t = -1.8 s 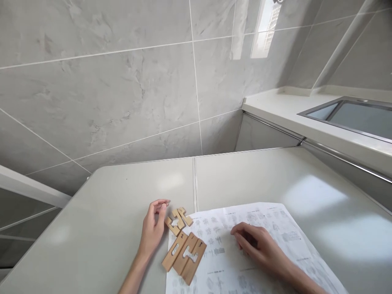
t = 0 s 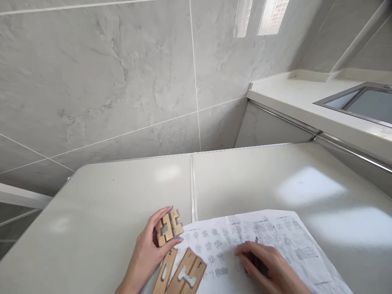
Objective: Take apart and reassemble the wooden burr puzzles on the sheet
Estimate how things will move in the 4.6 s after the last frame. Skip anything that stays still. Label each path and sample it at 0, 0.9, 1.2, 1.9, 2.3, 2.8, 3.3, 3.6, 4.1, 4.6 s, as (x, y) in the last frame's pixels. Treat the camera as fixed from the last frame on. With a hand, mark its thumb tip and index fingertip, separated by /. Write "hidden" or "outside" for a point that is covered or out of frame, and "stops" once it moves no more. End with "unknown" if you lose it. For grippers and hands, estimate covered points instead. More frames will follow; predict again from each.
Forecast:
notched wooden bar: (160, 234) (190, 251) (239, 283) (239, 258) (232, 250) (225, 253) (225, 250) (228, 254) (242, 258) (242, 250)
notched wooden bar marked G: (168, 227) (198, 245) (248, 276) (255, 250) (259, 249) (253, 248) (282, 271) (266, 271) (249, 254) (248, 257)
notched wooden bar marked Z: (176, 222) (209, 242) (263, 277) (250, 252) (251, 246) (248, 242) (260, 241) stops
left hand: (178, 236)/(169, 209) (214, 259)/(197, 220) outside/(255, 248) (260, 287)/(239, 235) (249, 270)/(230, 228) (238, 277)/(225, 230) (224, 243)/(242, 251) (225, 247)/(243, 254) (252, 271)/(260, 254) (250, 267)/(260, 264)
right hand: (241, 256)/(236, 263) (246, 258)/(241, 267) (258, 249)/(232, 250) (251, 257)/(237, 254) (252, 253)/(243, 251) (256, 248)/(243, 237) (264, 260)/(255, 254) (264, 281)/(253, 272) (265, 262)/(245, 245) (257, 262)/(249, 253)

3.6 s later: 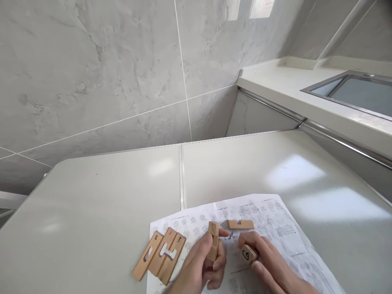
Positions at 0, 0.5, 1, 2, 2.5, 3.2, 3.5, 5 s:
notched wooden bar: (213, 241) (226, 243) (227, 236) (226, 233) (226, 234) (228, 234) (228, 235) (229, 239)
notched wooden bar marked G: (248, 253) (233, 238) (232, 241) (227, 239) (228, 240) (227, 242) (227, 243) (225, 249)
left hand: (209, 235)/(227, 239) (234, 254)/(243, 238) (232, 251)/(244, 247) (232, 250)/(242, 242) (235, 253)/(244, 248) (235, 249)/(243, 267) (236, 251)/(244, 274) (226, 246)/(243, 254)
right hand: (246, 262)/(236, 255) (248, 244)/(230, 231) (240, 246)/(233, 238) (243, 244)/(235, 239) (244, 245)/(235, 241) (246, 246)/(236, 246) (244, 249)/(236, 249) (254, 250)/(246, 250)

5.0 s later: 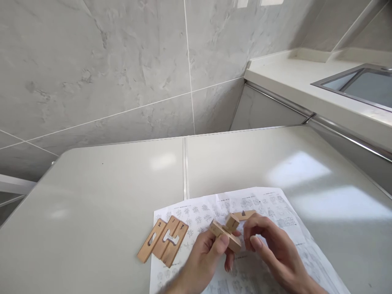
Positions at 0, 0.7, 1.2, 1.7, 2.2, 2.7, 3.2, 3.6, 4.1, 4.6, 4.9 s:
notched wooden bar: (230, 227) (241, 242) (238, 235) (229, 232) (221, 227) (226, 232) (226, 234) (229, 241) (229, 241) (235, 248) (239, 255)
notched wooden bar marked G: (225, 236) (234, 249) (230, 234) (221, 228) (214, 222) (218, 226) (220, 223) (226, 230) (222, 232) (228, 240) (231, 244)
notched wooden bar marked Z: (244, 216) (244, 216) (244, 216) (244, 216) (241, 217) (240, 218) (241, 222) (241, 233) (238, 234) (240, 241) (240, 248)
left hand: (227, 233)/(243, 242) (243, 251)/(239, 279) (238, 243)/(247, 248) (221, 228)/(224, 245) (211, 220)/(213, 242) (216, 221)/(219, 243) (218, 225)/(222, 223) (222, 228)/(226, 223) (249, 270)/(227, 218) (244, 276)/(235, 224) (248, 283)/(240, 227)
right hand: (254, 237)/(246, 237) (249, 239)/(248, 248) (250, 237)/(250, 243) (255, 209)/(253, 211) (242, 222)/(237, 218) (249, 221)/(239, 218) (245, 228)/(240, 222) (244, 239)/(240, 233) (242, 242)/(239, 235) (244, 249)/(239, 241) (246, 260)/(235, 246)

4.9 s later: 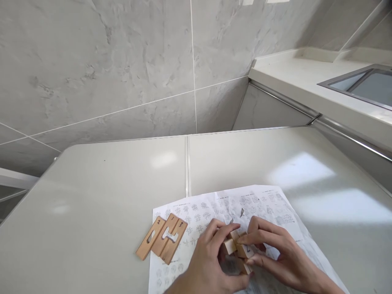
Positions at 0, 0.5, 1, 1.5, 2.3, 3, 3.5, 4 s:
notched wooden bar: (241, 255) (240, 256) (241, 259) (242, 264) (244, 261) (260, 197) (266, 190) (271, 183)
notched wooden bar marked G: (233, 244) (230, 243) (232, 249) (232, 263) (234, 261) (265, 194) (270, 189) (275, 185)
notched wooden bar marked Z: (244, 248) (240, 248) (243, 254) (247, 261) (249, 262) (258, 192) (264, 186) (269, 185)
left hand: (249, 283)/(242, 227) (255, 288)/(242, 228) (254, 293)/(245, 232) outside/(246, 238) (253, 288)/(242, 231) (241, 254)/(244, 240) (240, 247)/(244, 241) (239, 240)/(244, 240)
right hand: (248, 260)/(237, 246) (248, 245)/(238, 241) (249, 245)/(244, 253) (248, 247)/(245, 264) unknown

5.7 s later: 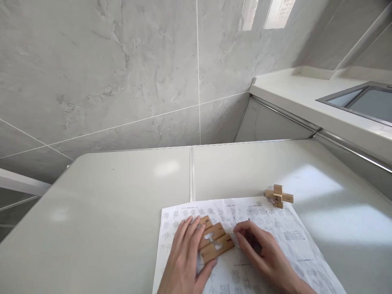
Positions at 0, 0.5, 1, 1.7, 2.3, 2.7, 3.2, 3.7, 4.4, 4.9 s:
flat wooden slat with oval slot, marked 2: (202, 225) (209, 228) (204, 216) (220, 226) (229, 224) (230, 224) (228, 224) (235, 225) (245, 237) (242, 243)
flat notched wooden slat marked 3: (211, 235) (221, 237) (210, 232) stops
flat notched wooden slat marked 1: (218, 248) (227, 253) (232, 252) (238, 244) (242, 240) (240, 239) (244, 246) (242, 246) (245, 245) (247, 247)
left hand: (210, 257)/(206, 224) (206, 230)/(203, 229) (202, 217)/(207, 227) (217, 238)/(226, 226) (223, 253)/(230, 225) (221, 253)/(226, 226) (218, 248)/(225, 222) (221, 251)/(231, 225) (230, 262)/(240, 237) (234, 264)/(232, 226)
right hand: (238, 235)/(236, 240) (235, 256)/(231, 252) (237, 255)/(239, 253) (238, 246)/(242, 255) (241, 241)/(241, 249) (242, 241)/(240, 249) (239, 252)/(233, 246) (237, 254)/(237, 272) (236, 252)/(249, 279) (236, 255)/(244, 277)

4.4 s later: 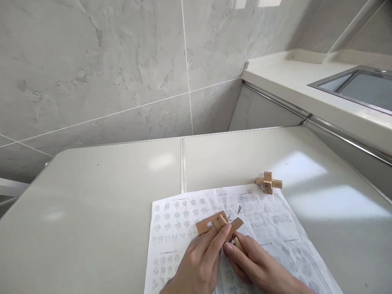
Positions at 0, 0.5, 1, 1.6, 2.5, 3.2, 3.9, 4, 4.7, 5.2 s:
flat wooden slat with oval slot, marked 2: (232, 229) (226, 235) (214, 237) (195, 221) (199, 221) (193, 227) (200, 223) (201, 225) (202, 228) (196, 227)
flat notched wooden slat marked 3: (209, 221) (209, 221) (209, 221) (209, 221) (217, 226) (223, 234) (224, 236) (224, 237) (231, 236) (231, 238)
flat notched wooden slat marked 1: (232, 236) (233, 237) (225, 246) (200, 228) (201, 231) (198, 230) (206, 224) (208, 225) (207, 225) (204, 225)
left hand: (220, 251)/(229, 226) (223, 253)/(221, 217) (210, 226)/(225, 231) (190, 209)/(202, 216) (196, 215)/(201, 214) (178, 209)/(201, 213) (190, 215)/(206, 210) (192, 217)/(209, 213) (199, 225)/(207, 213) (197, 227)/(200, 215)
right hand: (225, 242)/(238, 266) (225, 245)/(233, 263) (224, 273)/(230, 273) (232, 239)/(220, 231) (225, 231)/(215, 225) (228, 237)/(223, 241) (229, 237)/(217, 242) (229, 237)/(217, 242) (233, 231)/(231, 242) (232, 232)/(232, 241)

